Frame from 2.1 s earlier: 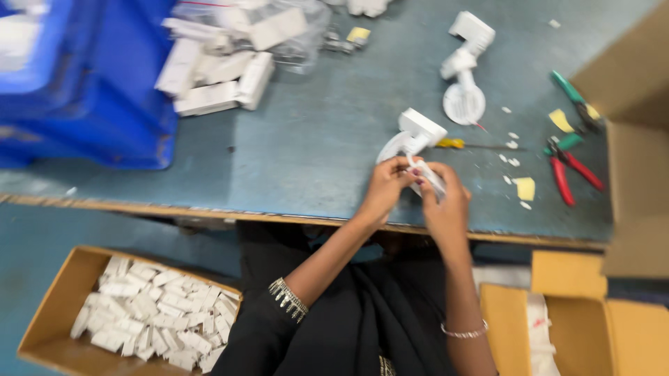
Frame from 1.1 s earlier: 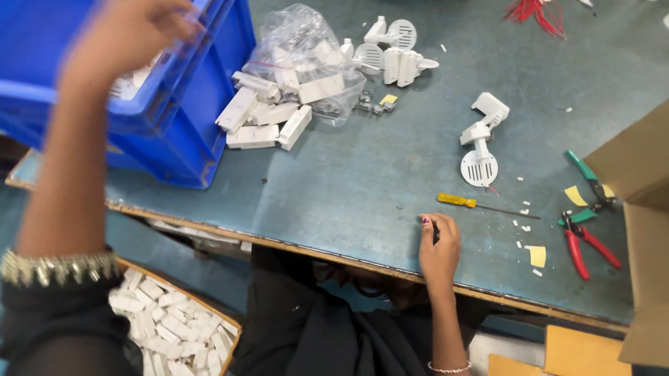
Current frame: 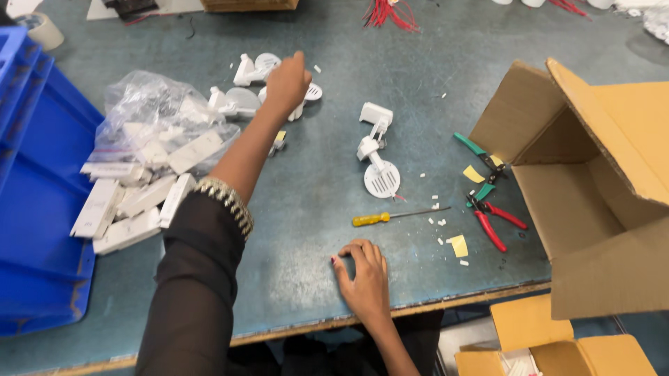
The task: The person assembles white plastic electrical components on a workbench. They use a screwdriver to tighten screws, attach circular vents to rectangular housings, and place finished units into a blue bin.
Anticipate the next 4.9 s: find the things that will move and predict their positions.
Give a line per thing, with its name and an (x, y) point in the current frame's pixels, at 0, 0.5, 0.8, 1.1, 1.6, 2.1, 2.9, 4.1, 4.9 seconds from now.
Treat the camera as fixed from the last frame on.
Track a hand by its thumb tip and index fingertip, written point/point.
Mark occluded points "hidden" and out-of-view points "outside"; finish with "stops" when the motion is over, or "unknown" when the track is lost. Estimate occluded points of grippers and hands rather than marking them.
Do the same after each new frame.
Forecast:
white lamp fitting with round vent: (303, 98) (310, 85) (327, 112) (292, 229) (279, 249) (279, 237) (276, 233) (271, 227) (281, 229)
left hand: (306, 73)/(298, 67) (316, 91)/(314, 78) (318, 92)/(307, 91) (270, 203)/(275, 211) (260, 236)/(261, 226) (273, 247)/(264, 213) (309, 264)/(311, 244) (313, 252)/(309, 247) (322, 259)/(318, 250)
right hand: (335, 260)/(343, 254) (339, 247)/(345, 243) (342, 251)/(346, 249) (336, 256)/(339, 242) (327, 258)/(326, 250) (328, 257)/(326, 249) (330, 256)/(330, 251) (326, 260)/(324, 253) (335, 249)/(336, 248)

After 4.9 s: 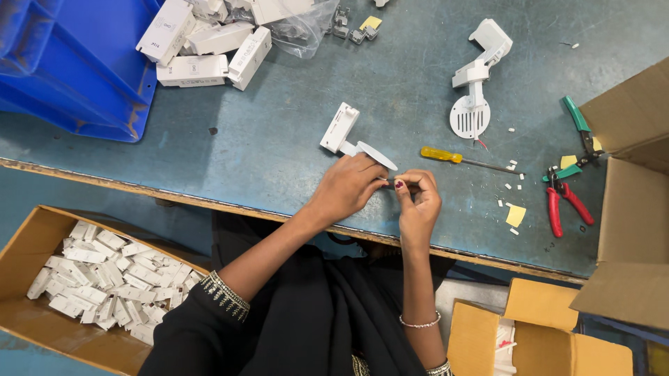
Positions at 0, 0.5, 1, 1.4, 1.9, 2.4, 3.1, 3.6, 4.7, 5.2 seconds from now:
white lamp fitting with round vent: (351, 141) (339, 133) (338, 132) (323, 135) (335, 131) (327, 140) (336, 140) (334, 140) (334, 137) (340, 145)
white rectangular driver module: (250, 56) (250, 56) (250, 56) (250, 56) (248, 70) (401, 172) (418, 214) (396, 218) (390, 204) (399, 211)
yellow-handled screwdriver: (464, 161) (464, 161) (464, 161) (464, 161) (464, 161) (464, 161) (464, 161) (464, 161) (430, 206) (483, 212)
left hand: (383, 185)/(383, 176) (376, 174)/(371, 168) (376, 172)/(372, 167) (375, 175)/(370, 158) (376, 172)/(368, 168) (375, 179)/(370, 173) (374, 177)/(377, 172) (375, 178)/(376, 170) (359, 184)/(364, 177) (367, 196)/(366, 190)
right hand: (395, 181)/(396, 180) (398, 185)/(397, 174) (396, 180)/(395, 173) (290, 125)/(276, 103) (232, 98)/(239, 81) (423, 184)/(422, 166) (438, 217)/(422, 195) (404, 231)/(409, 193) (399, 212)/(409, 186) (471, 216)/(476, 223)

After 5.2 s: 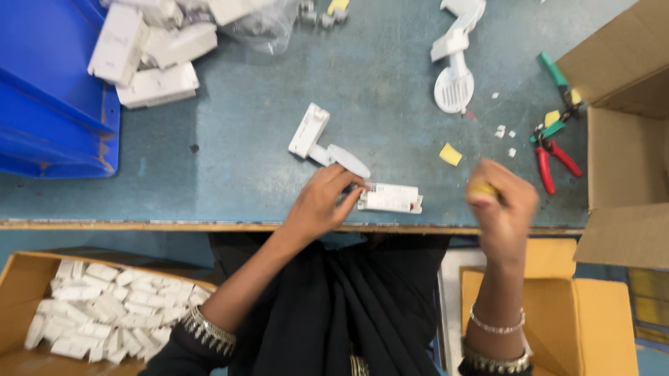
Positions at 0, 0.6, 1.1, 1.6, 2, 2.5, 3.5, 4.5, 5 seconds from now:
white lamp fitting with round vent: (322, 144) (313, 148) (299, 147) (324, 152) (327, 147) (325, 148) (323, 152) stops
yellow-handled screwdriver: (480, 191) (480, 209) (441, 195) (455, 202) (461, 197) (462, 201) (480, 211) (474, 217) (461, 218)
left hand: (359, 192)/(357, 185) (354, 192)/(350, 184) (343, 190)/(340, 180) (364, 195)/(363, 186) (363, 194)/(361, 186) (363, 194)/(360, 185) (360, 195)/(357, 186) stops
right hand: (470, 199)/(474, 202) (532, 223)/(494, 229) (482, 194)/(453, 212) (506, 191)/(470, 219) (512, 183)/(475, 214) (511, 194)/(476, 220) (519, 192)/(488, 223) (588, 213)/(517, 240) (557, 202)/(509, 234)

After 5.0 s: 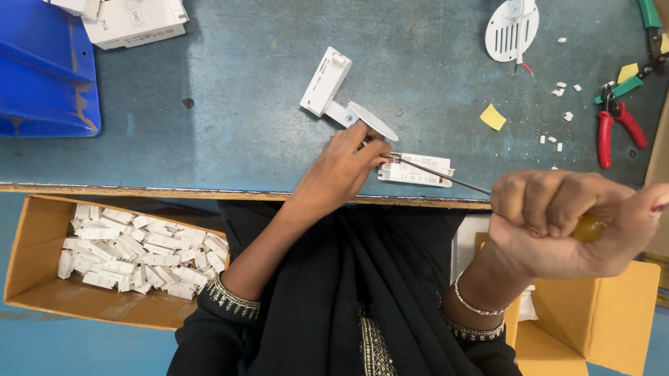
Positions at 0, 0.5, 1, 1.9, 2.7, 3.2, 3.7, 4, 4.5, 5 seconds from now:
white lamp fitting with round vent: (340, 99) (343, 95) (345, 92) (339, 102) (337, 103) (335, 110) (332, 112) (335, 115) stops
yellow-handled screwdriver: (512, 200) (508, 200) (504, 194) (506, 192) (511, 197) (510, 197) (499, 197) (512, 203) (498, 201) (496, 198)
left hand: (383, 162)/(386, 150) (368, 159)/(387, 146) (374, 159)/(387, 147) (384, 162)/(391, 152) (372, 171)/(386, 151) (383, 167)/(390, 151) (387, 166)/(393, 158) (390, 167)/(390, 158) (388, 171)/(389, 160) (380, 180)/(396, 164)
right hand: outside/(577, 232) (650, 200)/(570, 230) (649, 180)/(565, 227) (611, 172)/(559, 217) (607, 172)/(554, 223) (608, 171)/(552, 223) (604, 167)/(548, 217) (627, 181)/(563, 226) (594, 172)/(554, 216) (585, 165)/(553, 217)

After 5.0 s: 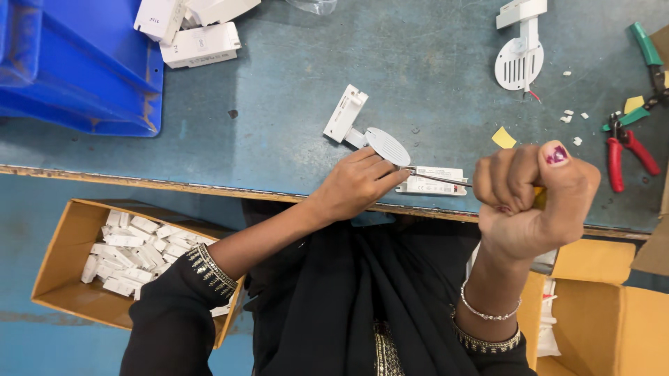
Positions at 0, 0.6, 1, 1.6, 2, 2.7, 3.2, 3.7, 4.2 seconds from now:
white lamp fitting with round vent: (359, 125) (355, 118) (354, 120) (350, 121) (369, 113) (375, 128) (376, 137) (362, 124) (365, 120)
white rectangular driver module: (432, 182) (432, 182) (432, 182) (432, 182) (432, 182) (443, 162) (449, 156) (435, 167) (430, 179)
yellow-handled screwdriver: (489, 189) (485, 192) (484, 195) (488, 197) (490, 199) (512, 191) (524, 183) (566, 189) (463, 200)
left hand: (390, 185)/(405, 170) (394, 181)/(397, 176) (385, 174)/(400, 163) (395, 180)/(403, 169) (399, 171)/(399, 171) (410, 174)/(418, 170) (423, 177)/(428, 166) (408, 171)/(408, 165) (407, 175)/(408, 167)
right hand: (559, 158)/(538, 206) (552, 166)/(525, 217) (555, 169)/(524, 217) (564, 171)/(531, 217) (565, 172)/(528, 221) (595, 163)/(557, 208) (620, 145)/(572, 192) outside/(612, 209) (428, 197)/(443, 161)

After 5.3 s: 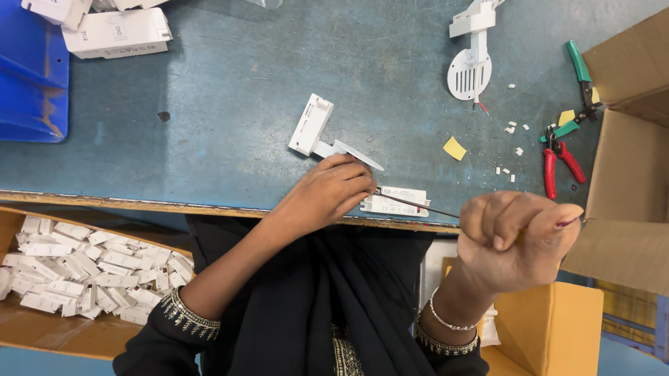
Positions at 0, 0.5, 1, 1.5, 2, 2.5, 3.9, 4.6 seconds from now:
white lamp fitting with round vent: (325, 136) (324, 137) (328, 138) (327, 134) (330, 139) (329, 137) (340, 142) (336, 138)
yellow-handled screwdriver: (476, 221) (467, 212) (479, 217) (472, 224) (480, 217) (471, 219) (484, 240) (482, 251)
right hand: (567, 224)/(522, 242) (533, 193)/(503, 231) (532, 190)/(489, 234) (512, 197)/(481, 235) (517, 183)/(490, 217) (498, 177)/(463, 222) (525, 220)/(480, 248) (603, 277)/(534, 284)

